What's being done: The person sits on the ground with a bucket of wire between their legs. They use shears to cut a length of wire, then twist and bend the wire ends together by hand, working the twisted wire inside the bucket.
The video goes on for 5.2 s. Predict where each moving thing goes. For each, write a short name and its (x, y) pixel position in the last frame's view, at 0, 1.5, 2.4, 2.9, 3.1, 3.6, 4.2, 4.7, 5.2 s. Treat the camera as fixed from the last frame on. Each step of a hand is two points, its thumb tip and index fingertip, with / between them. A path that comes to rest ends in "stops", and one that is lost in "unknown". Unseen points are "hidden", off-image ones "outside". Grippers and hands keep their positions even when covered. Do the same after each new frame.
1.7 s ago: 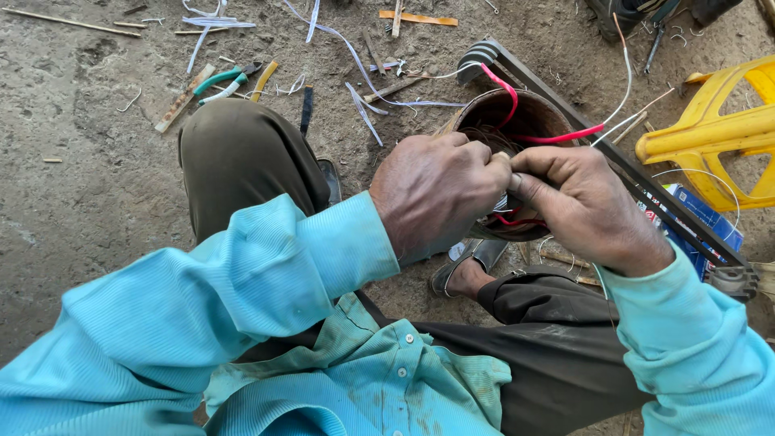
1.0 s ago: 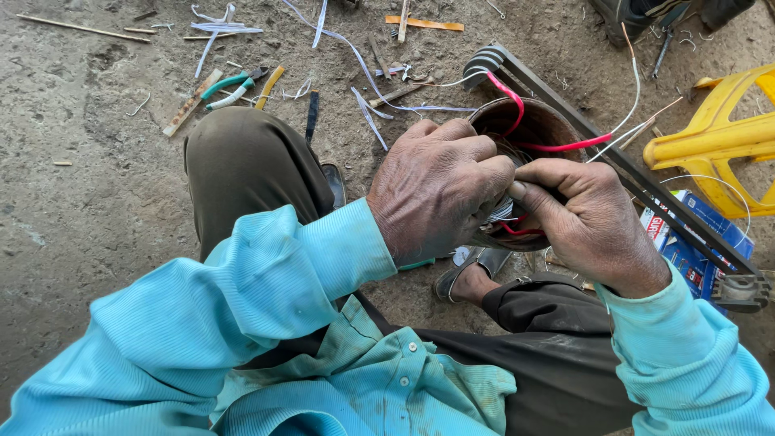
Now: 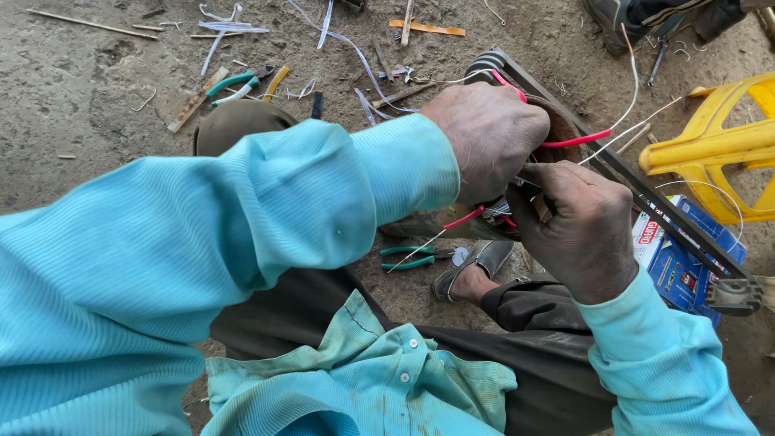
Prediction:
thin white wire ends: (523, 180) (523, 164) (520, 169) (521, 184) (525, 178) (517, 175) (519, 166) (507, 168) (532, 163)
left hand: (506, 166)/(511, 152) (494, 192)/(491, 177) (504, 184)/(516, 162) (502, 181)/(504, 165) (509, 172)/(513, 151) (504, 166)/(523, 139) (496, 160)/(501, 154) (476, 172)/(482, 163) (514, 178)/(504, 169)
right hand: (514, 191)/(522, 174) (525, 169)/(511, 175) (524, 176)/(518, 166) (533, 193)/(521, 180) (536, 186)/(522, 171) (516, 188)/(520, 173) (527, 178)/(523, 158) (526, 172)/(522, 165) (535, 167)/(524, 174)

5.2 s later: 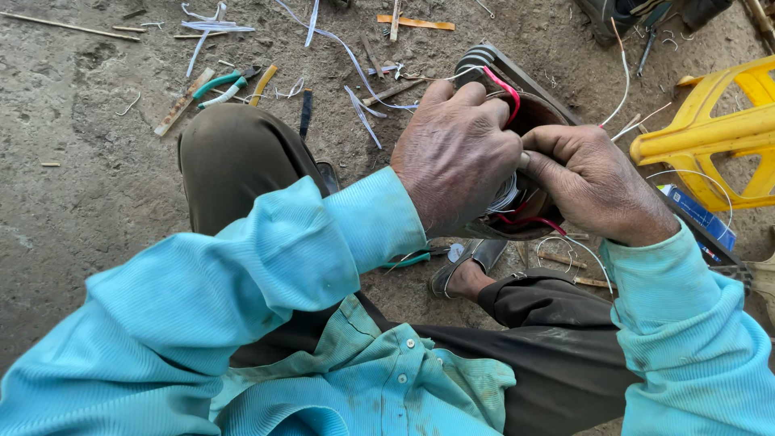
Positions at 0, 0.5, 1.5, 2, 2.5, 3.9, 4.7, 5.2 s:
thin white wire ends: (521, 155) (502, 160) (506, 156) (512, 161) (506, 150) (504, 155) (504, 159) (511, 168)
left hand: (504, 171)/(494, 162) (500, 169)/(498, 155) (494, 150)/(500, 140) (481, 141)/(493, 134) (487, 137)/(501, 125) (500, 165)/(496, 149) (487, 157)/(494, 136) (489, 148)/(492, 135)
right hand: (524, 160)/(514, 167) (514, 162)/(509, 156) (524, 161)/(513, 150) (509, 173)/(517, 144) (507, 169)/(506, 153) (508, 162)/(499, 157) (518, 165)/(508, 154) (509, 173)/(509, 151)

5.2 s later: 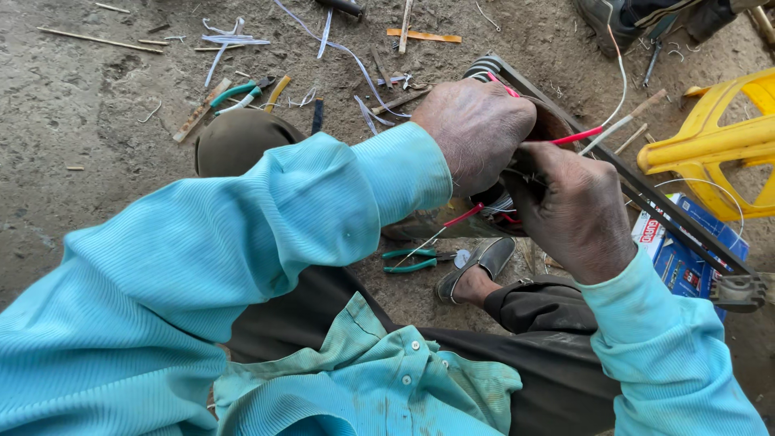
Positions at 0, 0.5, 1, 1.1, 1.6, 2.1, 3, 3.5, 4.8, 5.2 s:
thin white wire ends: (515, 171) (509, 154) (499, 136) (500, 137) (510, 130) (497, 137) (495, 146) (500, 151) (503, 148) (508, 151)
left hand: (494, 153)/(496, 141) (496, 147)/(513, 113) (482, 152)/(487, 134) (484, 152)/(489, 138) (495, 146)/(487, 144) (496, 153)/(490, 142) (468, 160)/(498, 138) (481, 147)/(494, 135) (486, 141)/(493, 127) (488, 160)/(491, 143)
right hand: (512, 176)/(512, 155) (518, 181)/(504, 164) (513, 153)/(498, 132) (504, 147)/(500, 141) (507, 137)/(497, 143) (502, 147)/(499, 139) (510, 160)/(504, 145) (522, 166)/(514, 145) (509, 155)/(505, 138) (510, 157)/(495, 154)

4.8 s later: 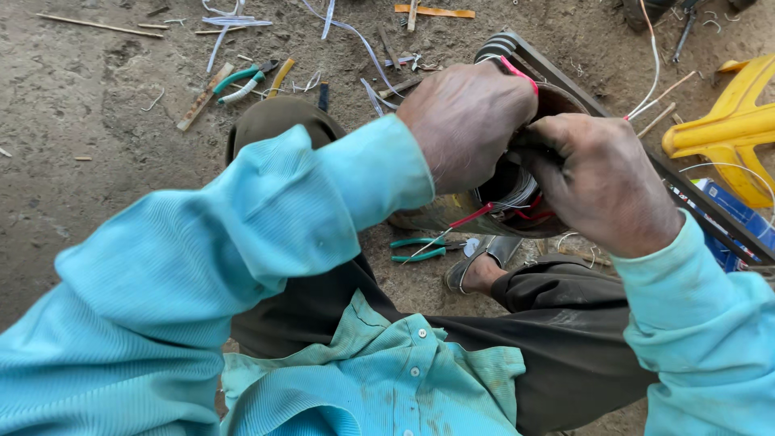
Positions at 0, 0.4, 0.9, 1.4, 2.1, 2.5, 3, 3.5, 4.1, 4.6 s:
thin white wire ends: (515, 148) (520, 150) (529, 143) (517, 142) (504, 142) (508, 146) (513, 152) (517, 150) (517, 141) (531, 141)
left hand: (496, 139)/(505, 124) (499, 160)/(503, 141) (504, 152)/(496, 156) (503, 158)/(499, 148) (501, 152)/(507, 132) (498, 149)/(501, 134) (500, 149)/(501, 126) (506, 137)/(514, 116) (501, 141)/(501, 124) (507, 160)/(502, 149)
right hand: (522, 156)/(517, 138) (523, 155)/(506, 151) (528, 149)/(512, 150) (521, 151)/(512, 145) (521, 152)/(513, 145) (519, 154)/(517, 145) (527, 157)/(519, 141) (520, 168)/(515, 154) (527, 157)/(511, 142) (523, 151)/(507, 153)

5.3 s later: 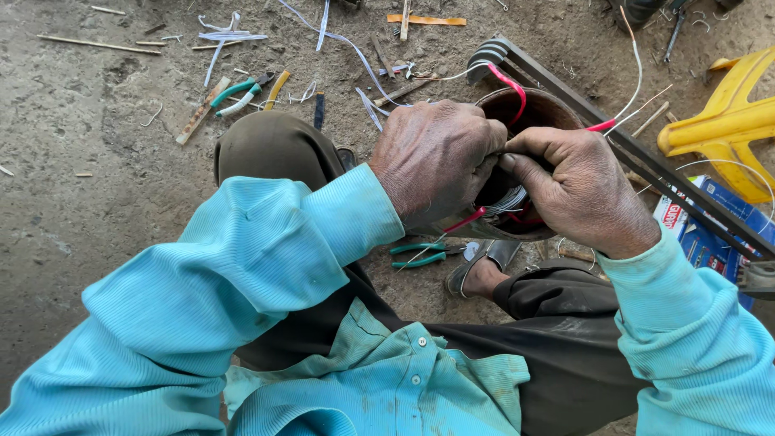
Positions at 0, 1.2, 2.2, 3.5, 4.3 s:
thin white wire ends: (499, 153) (510, 167) (517, 150) (496, 153) (512, 164)
left hand: (493, 164)/(488, 154) (484, 156)/(494, 134) (494, 154)/(489, 145) (481, 166)/(487, 144) (489, 151)/(492, 134)
right hand: (507, 164)/(499, 157) (499, 181)/(509, 162) (505, 156)/(491, 158) (507, 160)/(499, 151) (500, 173)/(500, 150)

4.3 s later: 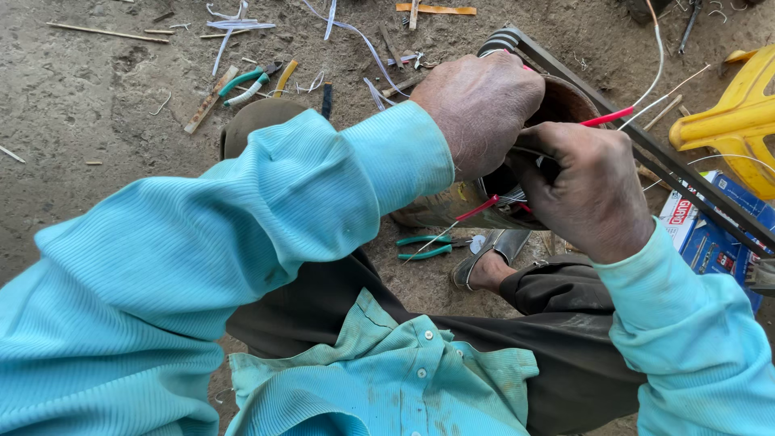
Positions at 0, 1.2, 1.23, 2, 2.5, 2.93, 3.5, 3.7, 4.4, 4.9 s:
thin white wire ends: (523, 150) hidden hidden (498, 116) (494, 124) (499, 118) (504, 118) (506, 120) (516, 128) (496, 135)
left hand: (500, 138)/(503, 120) (503, 136)/(500, 125) (501, 135)/(500, 124) (493, 133)/(488, 122) (480, 124)/(489, 116) (481, 125)/(496, 107) (493, 114)/(503, 101) (497, 113)/(509, 103) (494, 148)/(494, 122) (483, 145)/(485, 135)
right hand: (511, 159)/(512, 135) (520, 135)/(507, 124) (518, 133)/(507, 124) (510, 127)/(502, 110) (509, 136)/(504, 118) (512, 138)/(500, 116) (519, 149)/(498, 116) (514, 144)/(502, 117) (501, 143)/(476, 138) (506, 147)/(498, 129)

